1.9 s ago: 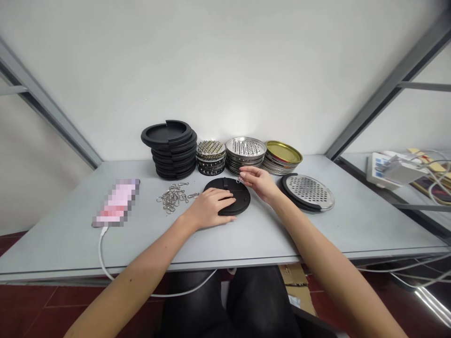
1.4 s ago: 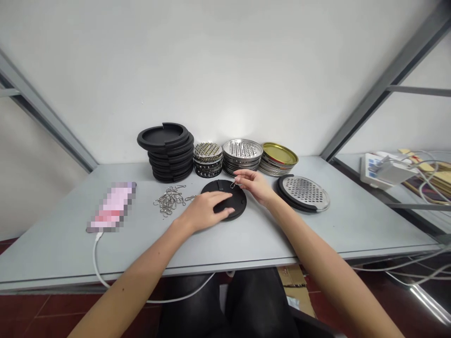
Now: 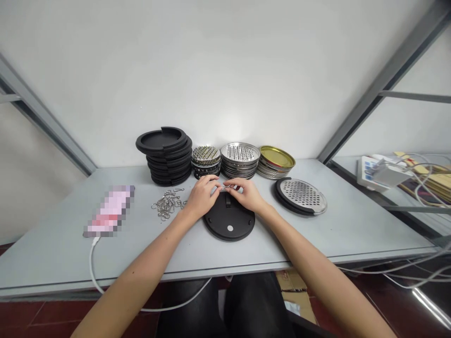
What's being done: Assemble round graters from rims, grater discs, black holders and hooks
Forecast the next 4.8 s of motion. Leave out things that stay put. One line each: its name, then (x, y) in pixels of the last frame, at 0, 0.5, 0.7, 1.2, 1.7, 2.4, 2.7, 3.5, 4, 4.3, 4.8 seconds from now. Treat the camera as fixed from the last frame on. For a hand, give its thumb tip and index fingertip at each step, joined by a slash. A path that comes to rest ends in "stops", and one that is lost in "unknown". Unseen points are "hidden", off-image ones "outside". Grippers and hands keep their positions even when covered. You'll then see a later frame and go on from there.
left hand: (219, 187)/(221, 188) (231, 207)/(225, 188) (232, 208)/(226, 191) (226, 199)/(221, 187) (220, 192)/(222, 192) (218, 189)/(222, 191) (219, 190)/(222, 191) (218, 190)/(223, 191) (219, 191)/(224, 192) (228, 201)/(223, 194) (226, 197)/(220, 197)

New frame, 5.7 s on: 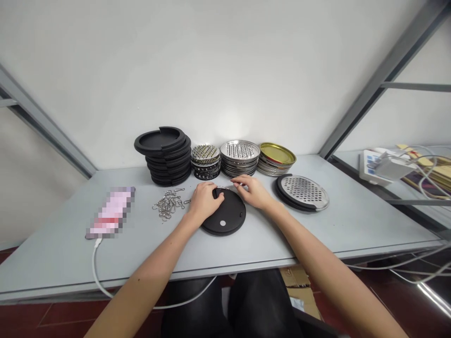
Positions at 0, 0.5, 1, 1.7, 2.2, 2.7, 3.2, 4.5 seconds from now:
round grater in black holder: (223, 210) (223, 213) (222, 214) (222, 209) (220, 204) (218, 190) (221, 189) (260, 192)
left hand: (222, 193)/(220, 189) (222, 194)/(220, 189) (225, 192)/(226, 185) (225, 237)/(230, 207) (221, 221)/(224, 193) (206, 194)/(206, 172) (214, 193)/(210, 180) (198, 178)/(213, 189)
right hand: (235, 185)/(229, 182) (229, 192)/(223, 190) (229, 189)/(225, 189) (232, 186)/(226, 184) (231, 191)/(223, 184) (231, 191)/(231, 182) (236, 180)/(235, 169) (276, 175)/(277, 166)

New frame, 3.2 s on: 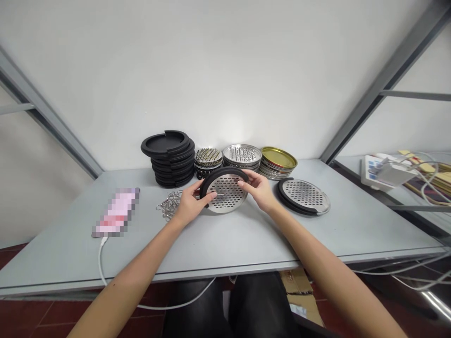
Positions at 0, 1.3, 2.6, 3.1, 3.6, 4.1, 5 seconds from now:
round grater in black holder: (225, 191) (262, 194) (306, 191) stops
left hand: (218, 194)/(214, 182) (202, 180)/(216, 191) (210, 188)/(218, 196) (214, 194)/(220, 199) (211, 197)/(216, 191) (214, 200)/(219, 198) (216, 202)/(221, 202)
right hand: (238, 183)/(238, 172) (278, 178)/(279, 169) (324, 180)/(323, 173) (286, 202)/(285, 183) (225, 196)/(219, 196) (226, 188)/(222, 190) (252, 166)/(250, 160)

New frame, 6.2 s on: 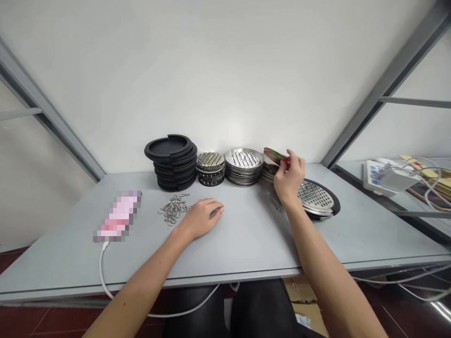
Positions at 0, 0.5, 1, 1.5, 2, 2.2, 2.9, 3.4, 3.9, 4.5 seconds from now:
gold metal rim tray: (277, 158) (229, 181) (222, 189) (220, 205) (218, 207) (219, 206) (225, 206) stops
left hand: (221, 210)/(226, 209) (203, 191)/(208, 183) (199, 189)/(208, 185) (203, 191)/(212, 193) (208, 194)/(210, 192) (199, 190)/(205, 186) (198, 187)/(206, 188) (214, 190)/(213, 177) (219, 179)/(218, 167) (221, 179)/(218, 168)
right hand: (286, 163)/(287, 150) (255, 179)/(250, 167) (238, 192)/(231, 184) (226, 223)/(227, 222) (222, 210)/(222, 206) (228, 204)/(224, 198) (237, 198)/(231, 196) (233, 200)/(229, 198) stops

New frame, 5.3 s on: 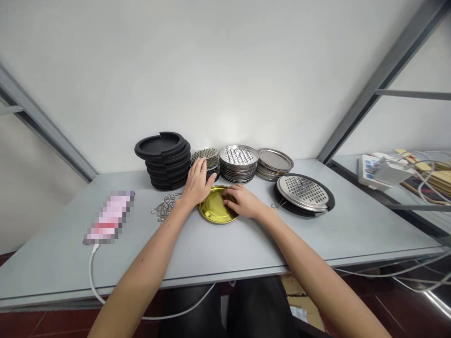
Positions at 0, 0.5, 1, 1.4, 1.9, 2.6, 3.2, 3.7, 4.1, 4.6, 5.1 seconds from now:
small perforated grater disc: (205, 156) (208, 153) (214, 157) (225, 169) (222, 181) (221, 195) (218, 195) (223, 197) (225, 201) (224, 203) (223, 204)
left hand: (215, 174)/(209, 159) (211, 169)/(207, 153) (219, 180)/(216, 161) (213, 199)/(216, 175) (210, 206)/(216, 188) (201, 191)/(199, 177) (201, 193)/(205, 181) (205, 197)/(208, 189) (209, 200)/(209, 193) (209, 201)/(210, 200) (207, 202)/(210, 201)
right hand: (225, 201)/(222, 197) (225, 201)/(222, 197) (227, 195)/(224, 195) (239, 179)/(238, 166) (237, 181)/(232, 178) (237, 184)/(233, 182) (236, 190)/(230, 190) (240, 193)/(233, 188) (243, 196)/(234, 190) (242, 196)/(233, 191) (238, 195)/(230, 193)

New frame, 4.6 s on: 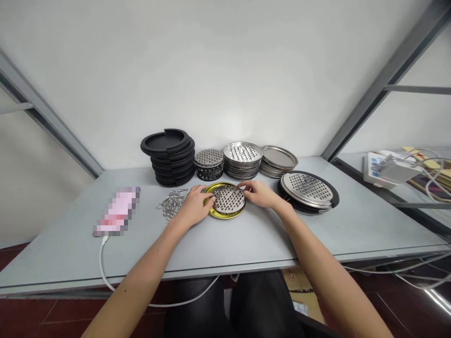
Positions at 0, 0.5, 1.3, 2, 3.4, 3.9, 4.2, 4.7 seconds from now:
left hand: (213, 197)/(214, 196) (211, 198)/(214, 197) (211, 199)/(213, 196) (211, 198)/(213, 199) (220, 201)/(214, 189) (222, 217)/(216, 187) stops
right hand: (245, 193)/(237, 187) (242, 192)/(234, 190) (228, 212)/(225, 185) (226, 213)/(224, 185) (225, 213)/(223, 184) stops

